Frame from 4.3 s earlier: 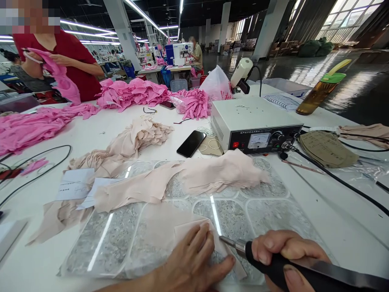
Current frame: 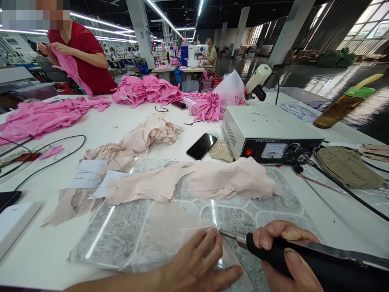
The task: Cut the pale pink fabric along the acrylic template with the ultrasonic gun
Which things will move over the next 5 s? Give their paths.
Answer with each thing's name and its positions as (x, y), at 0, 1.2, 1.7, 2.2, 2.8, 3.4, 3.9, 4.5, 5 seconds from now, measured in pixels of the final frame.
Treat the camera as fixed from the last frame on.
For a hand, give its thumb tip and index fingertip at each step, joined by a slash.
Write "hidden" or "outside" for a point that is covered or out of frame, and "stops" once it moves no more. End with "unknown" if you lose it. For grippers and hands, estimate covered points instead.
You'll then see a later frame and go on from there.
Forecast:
black ultrasonic gun: (300, 259) hidden outside outside outside outside outside outside outside
single pale pink fabric piece: (180, 233) (191, 237) (194, 242) (191, 230) (186, 240) (180, 245) (183, 244) (184, 244) (188, 241)
left hand: (231, 281)/(244, 263) (210, 243)/(221, 239) (214, 214)/(211, 216) (211, 255)/(219, 249) (224, 245)/(230, 243) (213, 257)/(228, 256) (216, 251)/(232, 254) (218, 263)/(219, 264) (226, 247)/(220, 248)

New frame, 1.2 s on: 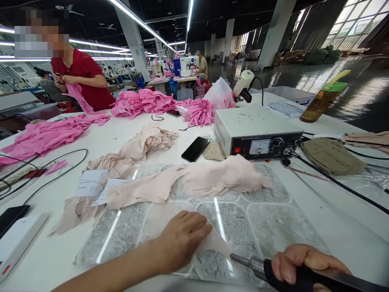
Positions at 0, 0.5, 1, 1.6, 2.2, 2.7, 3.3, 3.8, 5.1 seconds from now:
black ultrasonic gun: hidden (325, 272) outside outside outside outside outside outside outside
single pale pink fabric piece: (185, 231) (191, 238) (185, 226) (182, 236) (177, 240) (180, 240) (180, 240) (183, 235) (188, 229)
left hand: (202, 235)/(213, 231) (208, 211)/(205, 212) (204, 247)/(212, 241) (217, 237)/(223, 235) (207, 250)/(220, 247) (211, 244)/(224, 245) (212, 255)/(213, 255) (217, 237)/(212, 239) (225, 235)/(220, 242)

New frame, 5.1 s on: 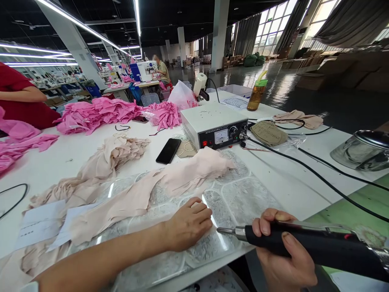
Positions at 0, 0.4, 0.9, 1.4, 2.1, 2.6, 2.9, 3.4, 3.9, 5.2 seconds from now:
black ultrasonic gun: (304, 243) (311, 245) (302, 236) (295, 230) (275, 231) (285, 232) (287, 232) (278, 231) (275, 231) (270, 227)
single pale pink fabric piece: (173, 231) (176, 228) (173, 236) (171, 237) (165, 247) (171, 233) (172, 233) (169, 243) (168, 246) (169, 241)
left hand: (208, 222)/(205, 230) (206, 219)/(203, 224) (204, 221)/(197, 224) (202, 219)/(198, 223) (204, 230)/(204, 231) (203, 226)/(206, 229) (203, 230)/(206, 231) stops
right hand: (285, 232)/(280, 222) (291, 230)/(283, 219) (278, 221)/(272, 213) (276, 217)/(269, 209) (269, 221)/(269, 216) (270, 218)/(266, 213) (271, 218)/(266, 213) (274, 220)/(269, 215) (268, 220)/(264, 216) (253, 214)/(254, 214)

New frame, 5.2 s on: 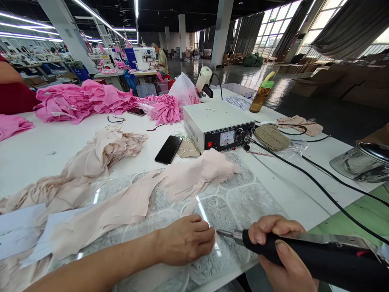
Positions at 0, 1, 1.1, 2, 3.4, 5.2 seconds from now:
black ultrasonic gun: (303, 254) (304, 257) (299, 255) (273, 246) (287, 255) hidden
single pale pink fabric piece: (172, 255) (176, 241) (174, 241) (167, 248) (172, 236) (166, 243)
left hand: (212, 245)/(214, 241) (204, 250)/(210, 243) (204, 251)/(210, 244) (204, 250)/(206, 243) (196, 252)/(202, 239) (195, 252)/(205, 237)
right hand: (279, 235)/(280, 235) (286, 242)/(284, 238) (286, 241)/(286, 239) (271, 235)/(270, 233) (274, 237)/(275, 239) unknown

